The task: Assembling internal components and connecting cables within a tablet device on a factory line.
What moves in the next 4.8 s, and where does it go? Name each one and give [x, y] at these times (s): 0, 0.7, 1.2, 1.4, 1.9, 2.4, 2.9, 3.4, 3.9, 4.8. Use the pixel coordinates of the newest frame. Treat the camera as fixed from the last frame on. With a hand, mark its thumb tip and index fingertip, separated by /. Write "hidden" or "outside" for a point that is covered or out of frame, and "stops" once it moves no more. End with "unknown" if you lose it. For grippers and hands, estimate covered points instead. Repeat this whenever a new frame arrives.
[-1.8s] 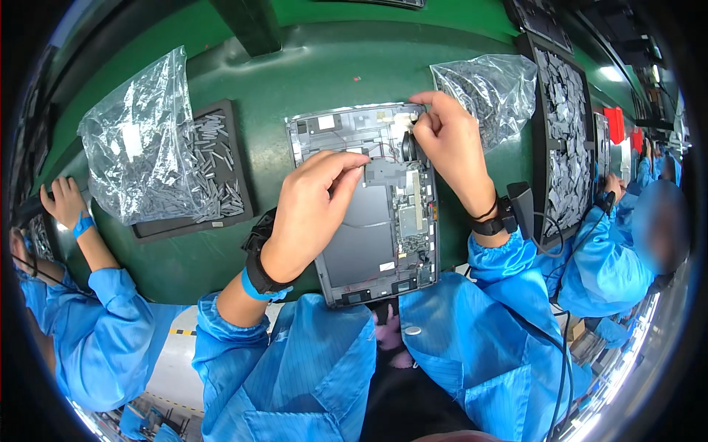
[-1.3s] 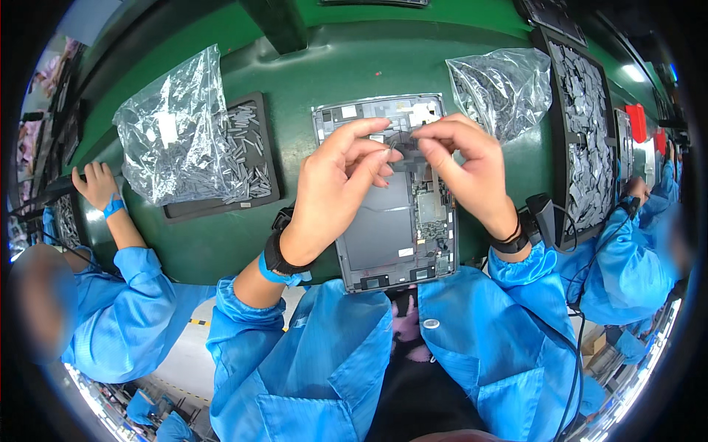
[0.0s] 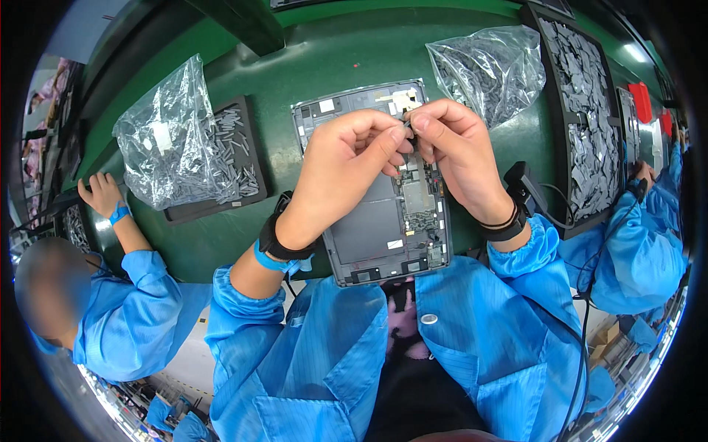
flat gray plastic cover plate: [386, 149] [386, 149] [386, 149] [386, 149] [386, 149] [379, 148] [389, 153] [404, 135] [405, 93] [405, 94]
small gray button strip: [407, 125] [408, 130] [396, 85] [399, 85] hidden hidden hidden hidden hidden hidden
left hand: [399, 131]/[406, 134] [394, 138]/[398, 128] [384, 91]/[384, 83] [386, 91]/[384, 85] [383, 95]/[381, 91] [382, 89]/[384, 78] [369, 181]/[381, 153] [372, 154]/[394, 125] [384, 94]/[385, 83] [321, 202]/[287, 154]
right hand: [422, 118]/[411, 117] [420, 129]/[424, 119] [414, 98]/[417, 90] [417, 91]/[418, 84] [418, 93]/[417, 87] [421, 165]/[402, 143] [419, 170]/[400, 149] [426, 151]/[416, 135] [422, 129]/[417, 111] [461, 161]/[455, 120]

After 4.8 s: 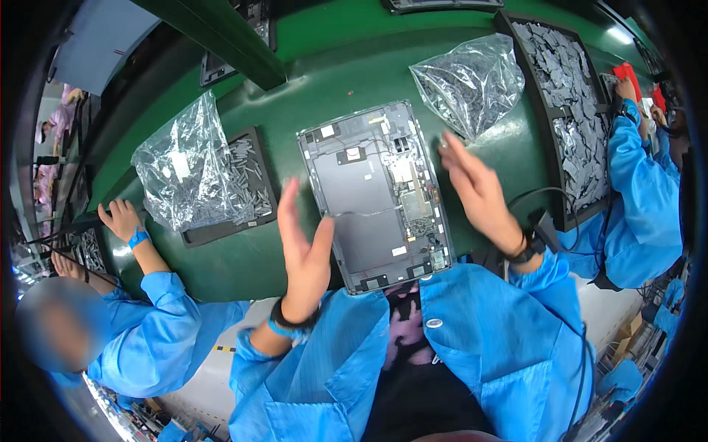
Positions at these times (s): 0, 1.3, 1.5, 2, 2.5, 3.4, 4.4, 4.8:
open gray tablet chassis: [374, 199] [240, 16] [230, 23] stops
open gray tablet chassis: [442, 4] [442, 4] [442, 4] outside [403, 64] [390, 199] [384, 202] [384, 202]
flat gray plastic cover plate: hidden hidden hidden hidden hidden [402, 123] [395, 173] [395, 173]
left hand: [327, 220]/[294, 179] [369, 182]/[353, 142] [363, 184]/[348, 144] [376, 166]/[368, 131] [328, 72]/[354, 53] [331, 197]/[333, 188] [263, 156]/[263, 153] [359, 178]/[357, 172]
right hand: [453, 172]/[443, 135] [322, 10]/[327, 8] outside outside [478, 126]/[493, 101] [430, 143]/[414, 120] [453, 105]/[449, 101] [443, 105]/[443, 101]

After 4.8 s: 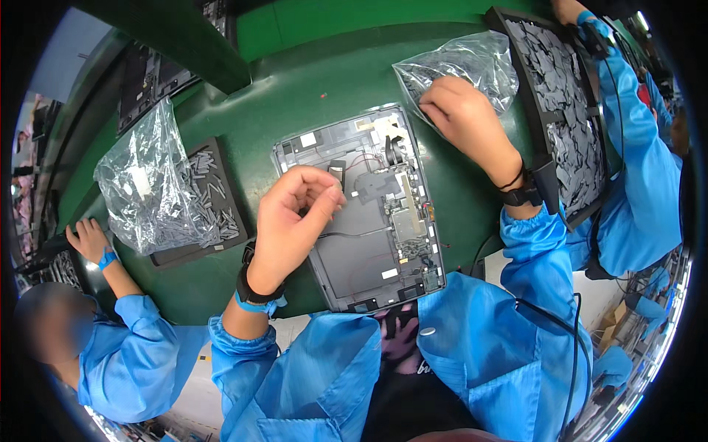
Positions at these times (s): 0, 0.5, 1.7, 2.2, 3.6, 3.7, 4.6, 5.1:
small gray button strip: hidden [357, 187] [354, 174] [365, 171] [380, 110] [379, 111] [377, 110] hidden
left hand: [337, 192]/[335, 184] [351, 195]/[348, 188] [343, 189]/[346, 171] [356, 181]/[343, 146] [367, 116]/[368, 109] [367, 116]/[366, 110] [363, 120]/[362, 116] [361, 124]/[362, 115]
right hand: [431, 106]/[431, 102] [419, 108]/[415, 100] [413, 115]/[408, 91] [381, 169]/[366, 164] [402, 118]/[400, 113] [399, 116]/[397, 110] [400, 117]/[401, 113] [400, 119]/[401, 115]

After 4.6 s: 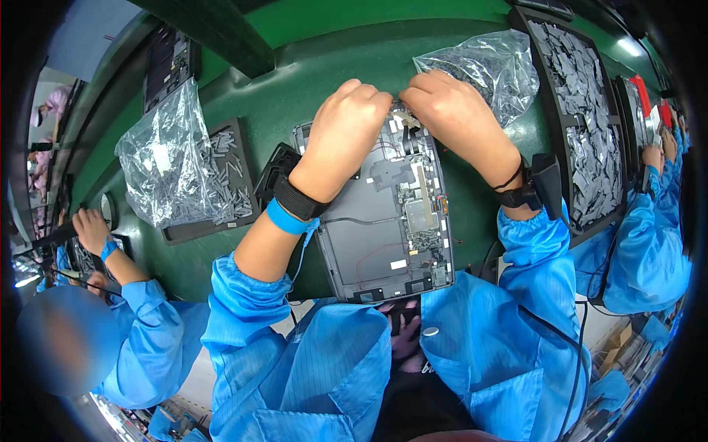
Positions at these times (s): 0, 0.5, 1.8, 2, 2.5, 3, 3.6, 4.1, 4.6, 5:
flat gray plastic cover plate: [391, 173] [391, 173] [391, 173] [398, 171] [409, 162] [406, 109] [408, 112] [397, 114] [405, 112] [405, 112]
left hand: [382, 110]/[381, 106] [380, 113]/[382, 105] [383, 117]/[386, 107] [381, 177]/[393, 153] [378, 190]/[397, 154] [386, 116]/[385, 102] [386, 109]/[384, 106] [381, 115]/[382, 104] [339, 171]/[321, 125] [337, 186]/[304, 143]
right hand: [419, 109]/[419, 105] [419, 111]/[419, 106] [417, 104]/[414, 97] [444, 95]/[438, 82] [428, 171]/[420, 155] [429, 142]/[420, 123] [435, 148]/[420, 125] [437, 143]/[416, 118] [416, 103]/[413, 100] [424, 98]/[410, 99]

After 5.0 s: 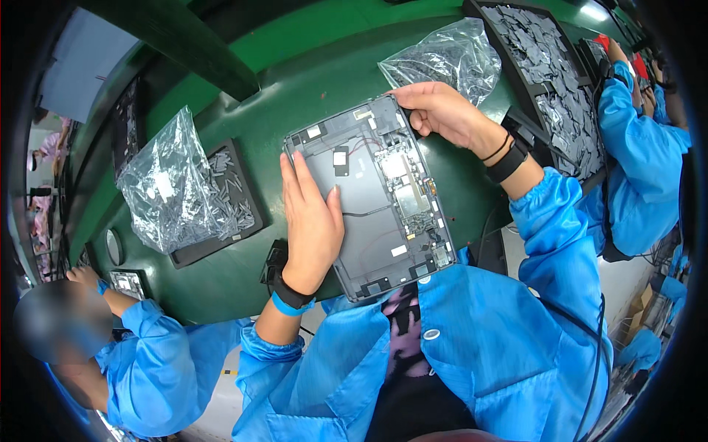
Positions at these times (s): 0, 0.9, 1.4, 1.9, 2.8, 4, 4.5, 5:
left hand: [331, 192]/[295, 156] [353, 136]/[364, 101] [366, 123]/[367, 107] [367, 116]/[361, 114] [364, 117]/[362, 111] [363, 116]/[360, 112] [365, 111]/[359, 111] [367, 147]/[384, 116]
right hand: [397, 98]/[385, 103] [410, 124]/[393, 105] [411, 145]/[398, 125] [409, 144]/[398, 123] [406, 144]/[396, 117] [398, 147]/[397, 132] [408, 143]/[396, 130] [418, 98]/[403, 89]

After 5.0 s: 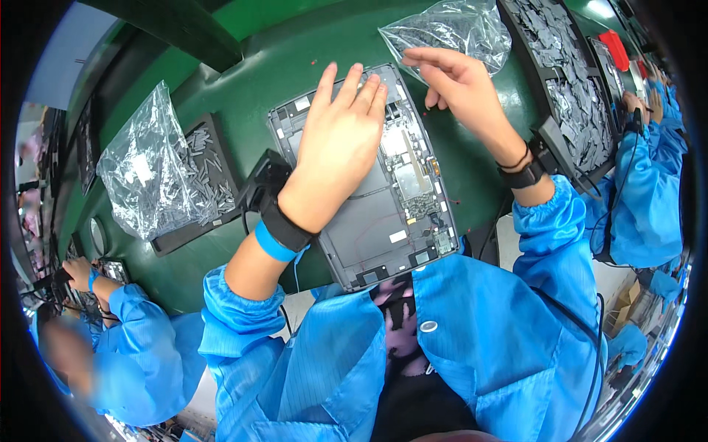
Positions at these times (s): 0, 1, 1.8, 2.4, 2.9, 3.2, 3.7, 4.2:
open gray tablet chassis: [367, 182] [364, 181] [362, 129] outside outside stops
open gray tablet chassis: hidden outside outside outside outside outside outside [348, 178]
left hand: [361, 116]/[380, 82] [338, 139]/[351, 83] [284, 134]/[306, 116] [360, 172]/[357, 139] [362, 167]/[358, 136] [369, 168]/[365, 135] [282, 18]/[314, 18] [279, 161]/[296, 158]
right hand: [420, 64]/[403, 54] [405, 75]/[397, 58] [454, 125]/[437, 95] outside outside outside outside [468, 75]/[460, 70]

